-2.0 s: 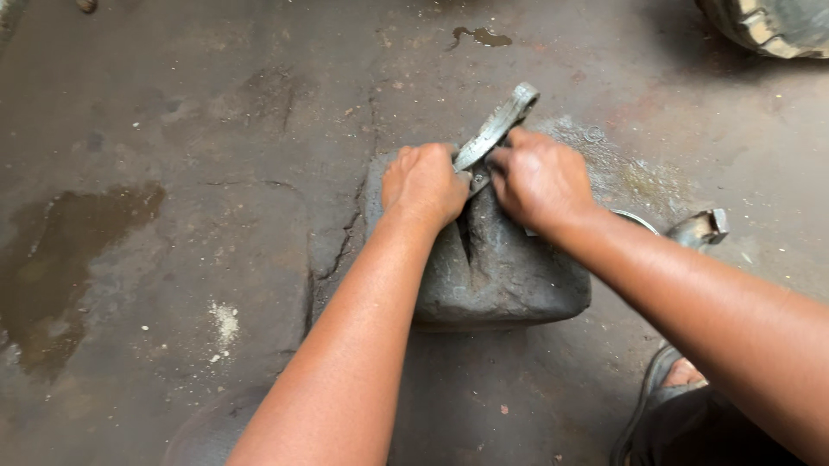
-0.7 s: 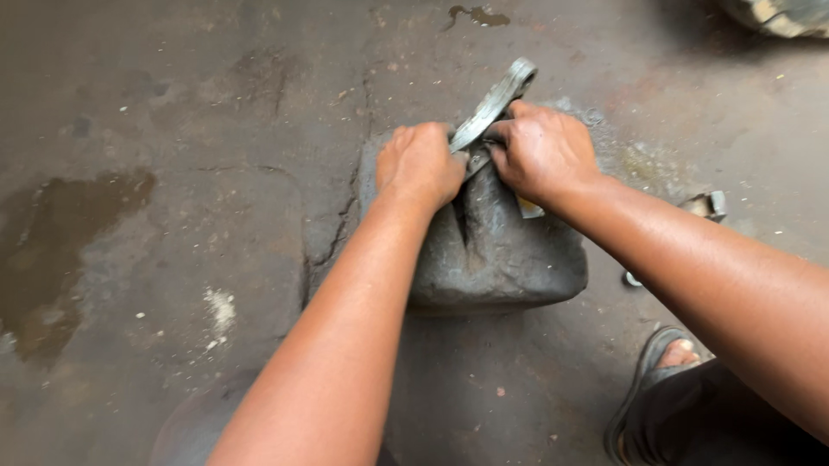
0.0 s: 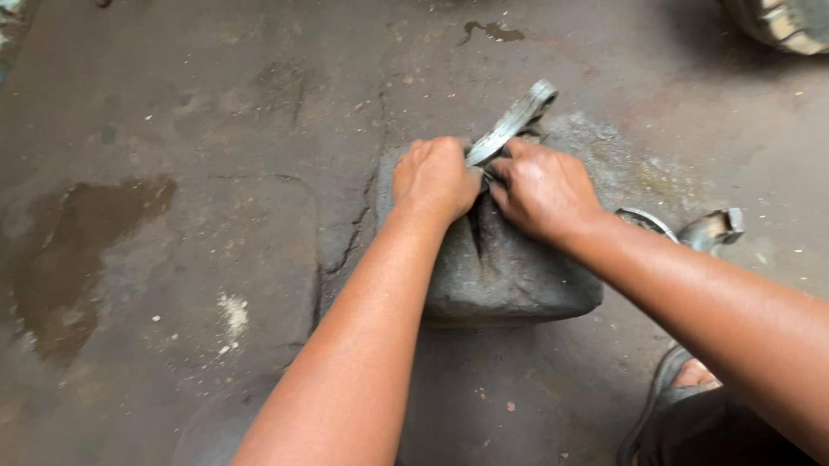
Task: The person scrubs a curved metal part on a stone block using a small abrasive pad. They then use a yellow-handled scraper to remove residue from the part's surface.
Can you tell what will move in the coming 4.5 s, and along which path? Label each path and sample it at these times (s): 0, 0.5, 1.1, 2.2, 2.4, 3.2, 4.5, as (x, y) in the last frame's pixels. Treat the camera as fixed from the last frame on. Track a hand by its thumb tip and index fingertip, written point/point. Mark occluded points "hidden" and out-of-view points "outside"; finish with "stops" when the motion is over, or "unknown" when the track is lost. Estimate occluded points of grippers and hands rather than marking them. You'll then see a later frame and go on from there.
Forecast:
small dark abrasive pad: (488, 173) (486, 178) hidden hidden (506, 172) (485, 189) (477, 200)
left hand: (467, 167)/(468, 147) (464, 172)/(464, 158) (462, 178)/(462, 159) (467, 190)/(467, 162) (464, 191)/(467, 167) (473, 172)/(467, 155) (473, 175)/(467, 154)
right hand: (497, 181)/(496, 164) (501, 188)/(495, 170) (505, 183)/(498, 166) (506, 194)/(506, 180) (513, 193)/(513, 178) (498, 207)/(499, 189) (498, 228)/(487, 206)

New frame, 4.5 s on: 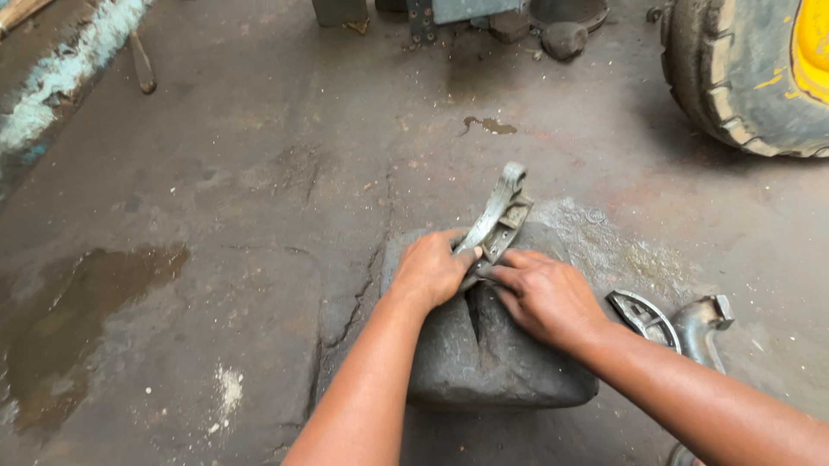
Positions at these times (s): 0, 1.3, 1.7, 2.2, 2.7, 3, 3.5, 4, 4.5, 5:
curved metal brake shoe: (491, 229) (488, 227) (482, 218) (485, 218) (489, 226) (479, 228) (464, 229) (468, 225) (491, 239) (497, 233)
small dark abrasive pad: (481, 274) (484, 265) (479, 266) (473, 268) (467, 271) (509, 215) (498, 229) (506, 214) (503, 233) (485, 264)
left hand: (477, 252)/(472, 232) (471, 249)/(463, 235) (469, 247)/(466, 231) (470, 242)/(464, 230) (475, 243)/(469, 231) (466, 240)/(465, 237) (460, 226)/(438, 223) (458, 261)/(459, 234) (480, 276)/(461, 233) (477, 275)/(465, 235)
right hand: (500, 301)/(490, 280) (495, 288)/(488, 273) (485, 296)/(476, 277) (482, 295)/(475, 275) (490, 297)/(485, 279) (515, 226)/(515, 213) (507, 249)/(491, 225) (517, 228)/(505, 207) (510, 253)/(496, 226) (507, 285)/(484, 252)

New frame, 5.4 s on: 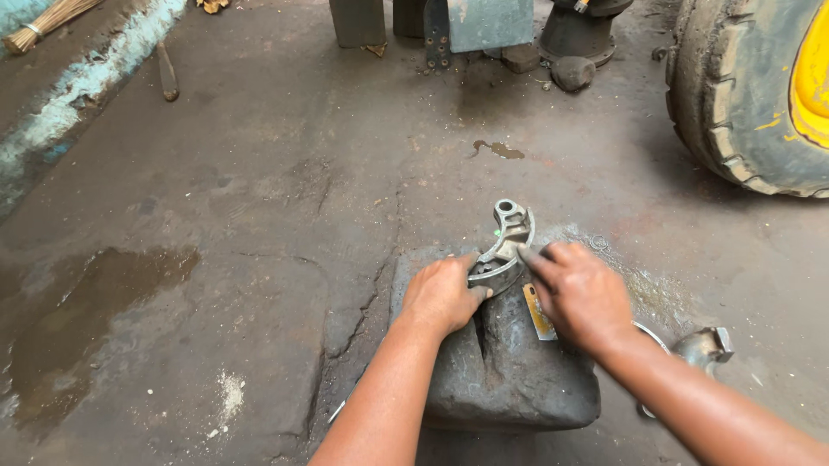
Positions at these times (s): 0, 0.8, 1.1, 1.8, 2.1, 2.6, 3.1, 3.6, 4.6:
curved metal brake shoe: (504, 254) (481, 263) (475, 299) (464, 330) (461, 295) (487, 343) (493, 347) (489, 348) (484, 346)
small dark abrasive pad: (523, 256) (507, 250) (489, 270) (543, 280) (542, 281) (542, 281) hidden hidden hidden
yellow-handled scraper: (539, 312) (539, 312) (539, 312) (539, 312) (531, 312) (521, 237) (523, 242) (527, 245) (537, 246)
left hand: (486, 297)/(472, 261) (478, 257)/(434, 232) (484, 223)/(462, 224) (460, 270)/(451, 263) (460, 283)/(453, 268) (494, 282)/(473, 271) (493, 276)/(480, 272) (498, 280)/(480, 270) (495, 289)/(477, 269)
right hand: (533, 293)/(514, 261) (507, 260)/(507, 244) (480, 274)/(481, 264) (550, 290)/(567, 281) (525, 324)/(550, 307) (526, 242)/(522, 237) (512, 259)/(521, 249) (514, 259)/(529, 263) (527, 257)/(538, 255)

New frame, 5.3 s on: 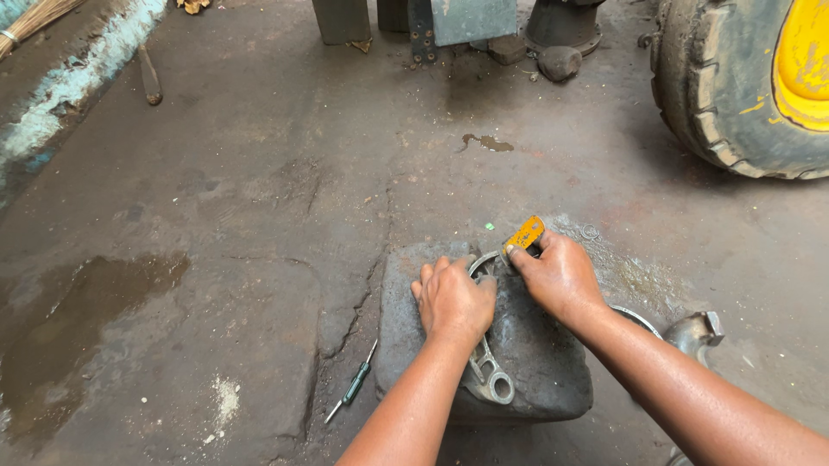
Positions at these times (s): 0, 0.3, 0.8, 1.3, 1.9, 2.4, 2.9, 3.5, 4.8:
curved metal brake shoe: (483, 343) (485, 344) (481, 346) (484, 343) (490, 317) (503, 283) (501, 281) (500, 275) (499, 283)
yellow-handled scraper: (521, 238) (523, 240) (516, 250) (501, 244) (513, 235) (525, 219) (510, 226) (519, 214) (511, 224)
left hand: (489, 282)/(471, 261) (489, 281)/(471, 262) (488, 280)/(470, 261) (492, 282)/(472, 259) (473, 271)/(463, 264) (499, 277)/(470, 251) stops
right hand: (512, 251)/(524, 255) (511, 252)/(523, 255) (510, 256)/(523, 250) (497, 258)/(512, 258) (500, 251)/(518, 248) (514, 228)/(525, 225) (509, 234)/(532, 239) (508, 232)/(518, 232) (505, 239)/(515, 241)

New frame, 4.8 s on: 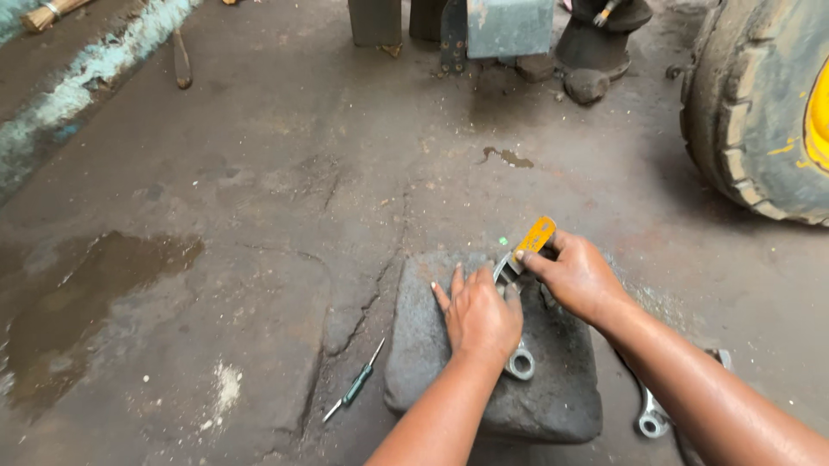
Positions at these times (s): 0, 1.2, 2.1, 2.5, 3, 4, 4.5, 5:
yellow-handled scraper: (531, 241) (524, 247) (527, 244) (529, 241) (545, 233) (550, 234) (545, 234) (560, 230)
right hand: (523, 256)/(532, 258) (514, 253)/(526, 253) (519, 251)/(531, 255) (521, 261)/(541, 266) (528, 249)/(554, 257) (536, 246)/(548, 254) (532, 246)/(543, 256) (541, 238)/(554, 246)

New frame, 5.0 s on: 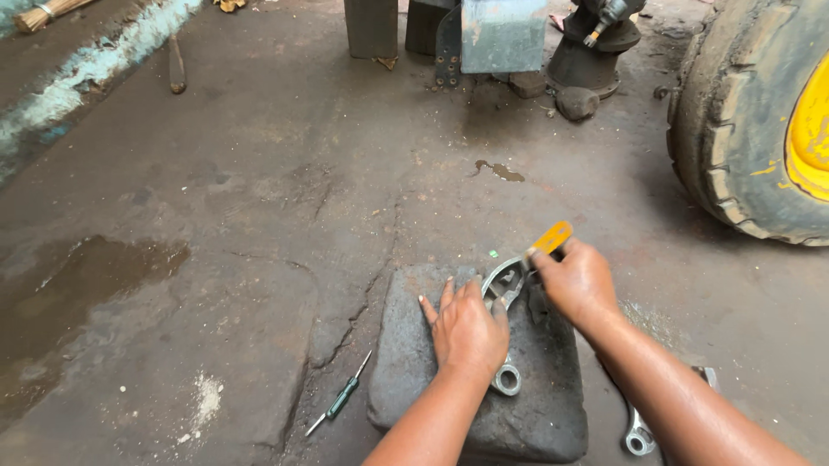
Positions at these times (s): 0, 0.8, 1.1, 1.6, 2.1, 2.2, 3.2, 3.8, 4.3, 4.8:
curved metal brake shoe: (504, 300) (501, 299) (500, 302) (499, 313) (498, 306) (504, 305) (502, 306) (501, 307) (498, 307) (496, 320)
yellow-handled scraper: (547, 243) (548, 245) (529, 251) (518, 260) (520, 258) (530, 249) (522, 255) (518, 256) (511, 254) (505, 266)
right hand: (528, 251)/(541, 259) (530, 255)/(538, 265) (517, 264)/(523, 273) (508, 269)/(511, 272) (509, 273)/(517, 278) (513, 264)/(520, 269) (511, 266)/(518, 271) (506, 268)/(515, 274) (501, 273)/(508, 275) (496, 282)/(499, 283)

